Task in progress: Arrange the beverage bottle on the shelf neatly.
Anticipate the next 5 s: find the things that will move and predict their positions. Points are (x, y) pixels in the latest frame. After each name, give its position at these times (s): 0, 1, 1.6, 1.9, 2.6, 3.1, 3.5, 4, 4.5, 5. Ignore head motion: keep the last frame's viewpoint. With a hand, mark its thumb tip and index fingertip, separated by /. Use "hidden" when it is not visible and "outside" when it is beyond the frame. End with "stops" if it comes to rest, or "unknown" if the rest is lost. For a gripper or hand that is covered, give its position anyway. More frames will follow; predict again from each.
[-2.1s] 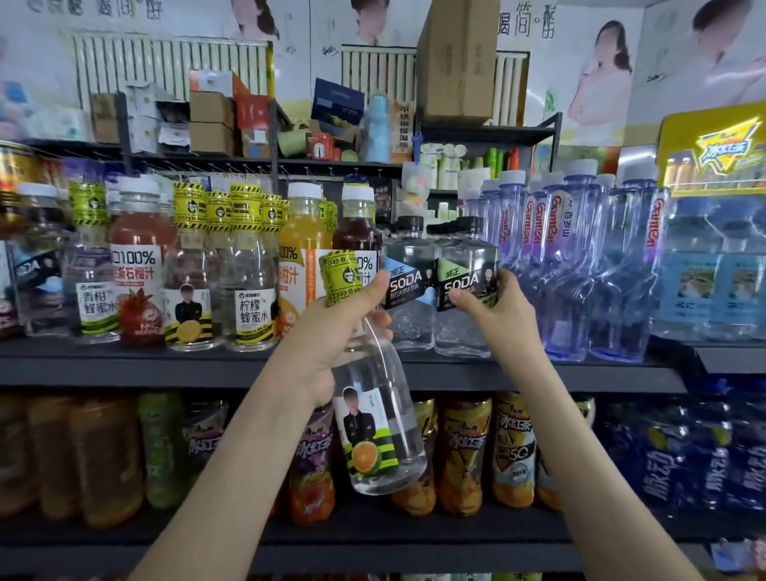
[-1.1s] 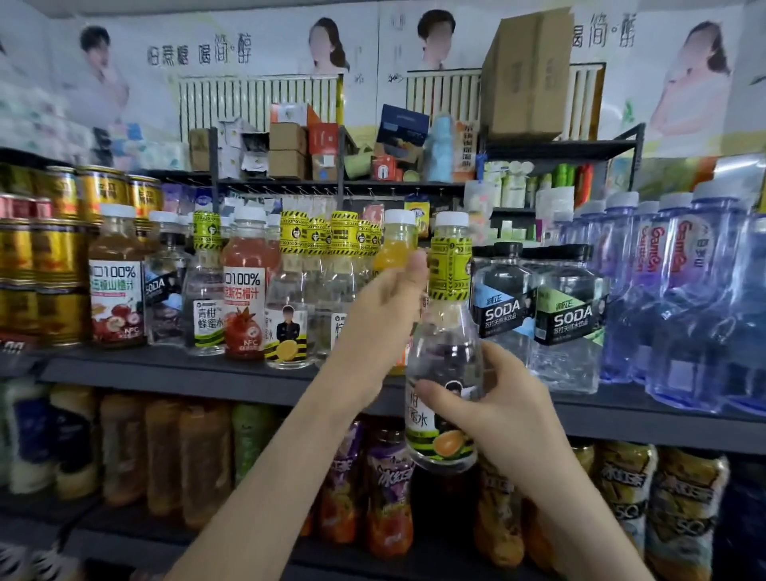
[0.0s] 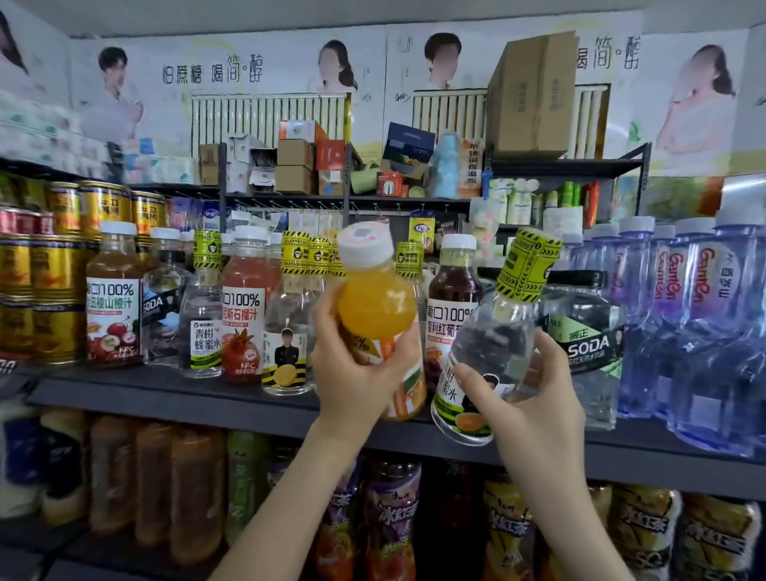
clear honey water bottle with orange picture: (493, 345) (382, 327) stops
orange juice bottle: (381, 321) (225, 384) (181, 392) (177, 344) (213, 324) (173, 310) (188, 300) (200, 305) stops
clear honey water bottle with green-striped label: (206, 311) (206, 311) (206, 311) (206, 311) (210, 291) (95, 286) (51, 292) (102, 338) (361, 384) (571, 357)
left hand: (417, 325)/(363, 275) (245, 346)/(257, 330) (167, 344)/(213, 336) (178, 319)/(161, 293) (212, 291)/(197, 266) (90, 273)/(86, 247) (37, 273)/(62, 249) (97, 318)/(125, 280) (373, 362)/(376, 300) (488, 294)/(438, 269)
right hand: (456, 368)/(506, 331) (213, 371)/(270, 341) (151, 413)/(187, 388) (119, 371)/(196, 356) (175, 342)/(216, 334) (121, 325)/(197, 317) (157, 319)/(220, 290) (78, 336)/(123, 324) (326, 413)/(368, 373) (537, 385)/(596, 336)

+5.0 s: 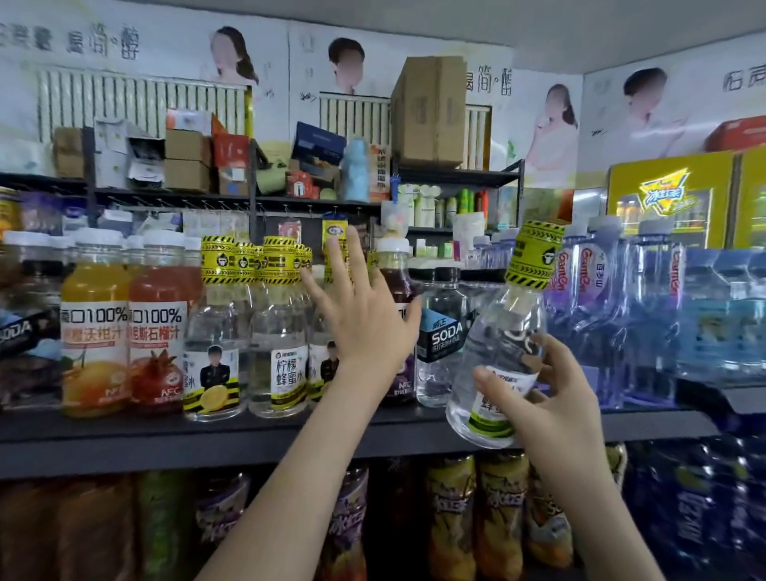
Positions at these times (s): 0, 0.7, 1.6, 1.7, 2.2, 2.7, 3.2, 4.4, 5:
clear honey water bottle with green-striped label: (503, 345) (475, 340) (429, 329) (408, 337) (396, 333) (391, 333) (392, 325) stops
dark grape juice bottle: (397, 305) (401, 320) (312, 297) (291, 308) (262, 347) (264, 398) (218, 437) outside outside
left hand: (423, 294)/(373, 271) (430, 306)/(365, 288) (323, 279)/(283, 264) (299, 292)/(262, 276) (283, 323)/(243, 305) (299, 359)/(255, 342) (268, 387)/(210, 368) (56, 297)/(21, 285) (40, 317)/outside
right hand: (479, 373)/(519, 324) (445, 364)/(489, 324) (396, 363)/(438, 320) (380, 363)/(427, 318) (367, 360)/(415, 319) (363, 360)/(404, 319) (181, 467)/(229, 412) outside outside/(32, 327)

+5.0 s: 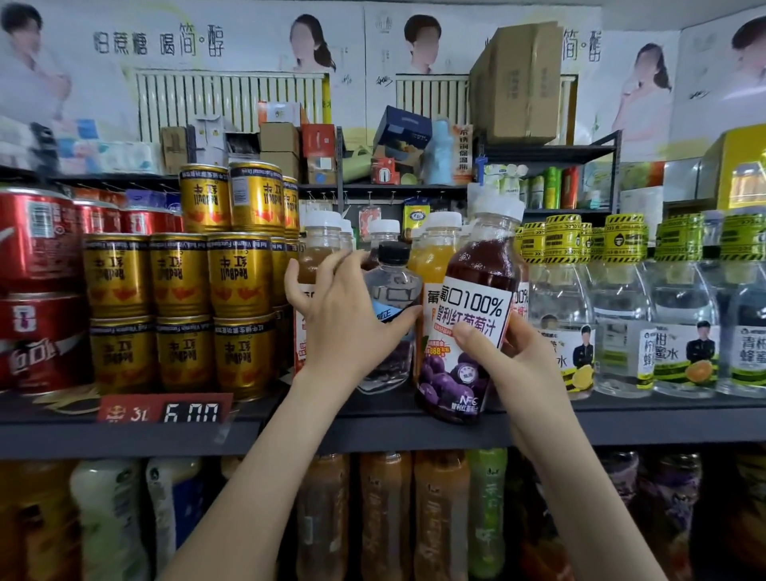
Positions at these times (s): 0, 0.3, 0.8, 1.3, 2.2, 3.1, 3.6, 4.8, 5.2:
dark grape juice bottle: (470, 311) (469, 313) (388, 309) (369, 303) (581, 327) hidden hidden hidden hidden
soda bottle with blue and black label: (388, 317) (395, 317) (279, 299) (300, 341) outside outside outside outside outside
left hand: (421, 299)/(364, 261) (427, 309)/(381, 265) (293, 254)/(239, 232) (318, 304)/(295, 286) outside outside outside outside outside
right hand: (452, 329)/(460, 308) (445, 335)/(460, 309) (359, 334)/(404, 295) (386, 334)/(402, 295) outside outside outside outside outside

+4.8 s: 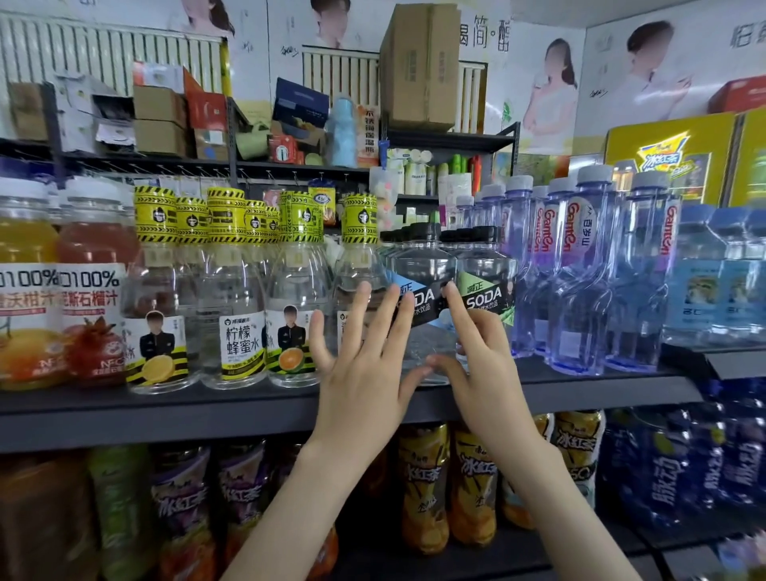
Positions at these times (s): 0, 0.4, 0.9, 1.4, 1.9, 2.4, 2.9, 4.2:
left hand: (426, 358)/(398, 293) (416, 359)/(406, 294) (520, 372)/(514, 317) outside outside outside outside outside
right hand: (434, 351)/(459, 281) (439, 351)/(452, 287) (532, 359)/(536, 320) outside outside outside outside outside

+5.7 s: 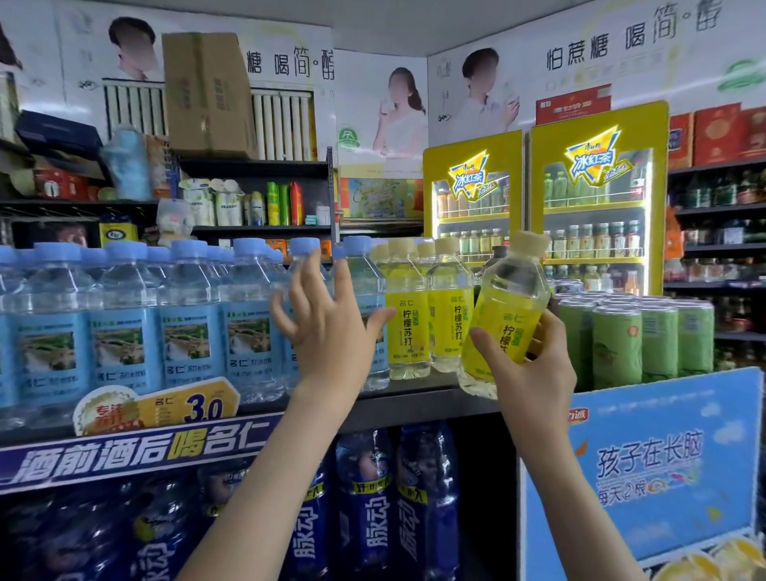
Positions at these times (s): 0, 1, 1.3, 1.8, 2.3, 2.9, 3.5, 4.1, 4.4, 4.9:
yellow lemon soda bottle: (506, 319) (433, 318) (428, 317) (381, 319) (358, 316) (241, 338) hidden hidden hidden hidden
water bottle with light blue cap and label: (363, 314) (363, 314) (367, 312) (293, 324) (254, 357) (20, 412) outside outside outside outside
left hand: (395, 307)/(338, 261) (383, 274)/(334, 254) (397, 301)/(348, 269) (306, 296)/(264, 254) (270, 317)/(234, 279) (52, 350)/(36, 318) outside outside outside outside
right hand: (476, 329)/(523, 301) (401, 336)/(455, 292) (401, 338)/(452, 298) (351, 335)/(403, 298) (347, 339)/(394, 291) outside/(41, 388) outside outside outside outside

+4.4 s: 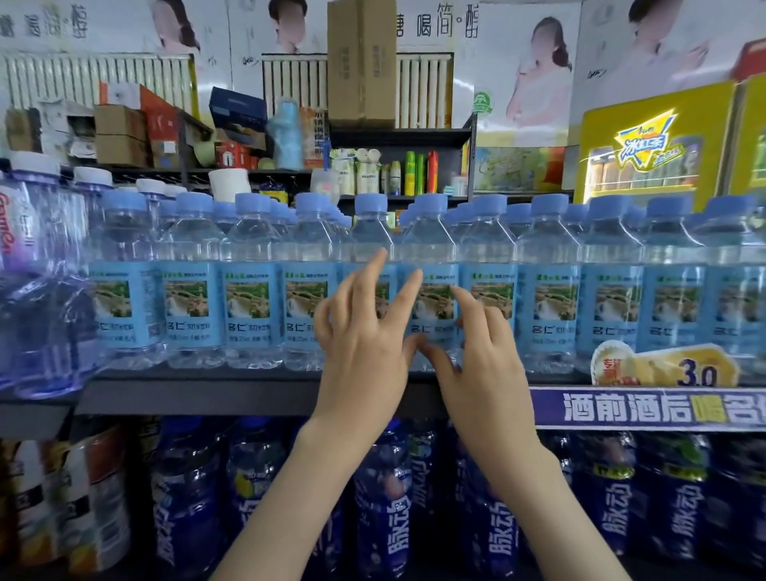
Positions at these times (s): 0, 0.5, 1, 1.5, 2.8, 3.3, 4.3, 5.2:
water bottle with light blue cap and label: (430, 284) (369, 283) (369, 283) hidden hidden hidden hidden hidden
left hand: (410, 332)/(406, 272) (387, 408)/(382, 371) outside outside outside outside outside outside
right hand: (429, 345)/(454, 292) (412, 423)/(422, 387) outside outside outside outside outside outside

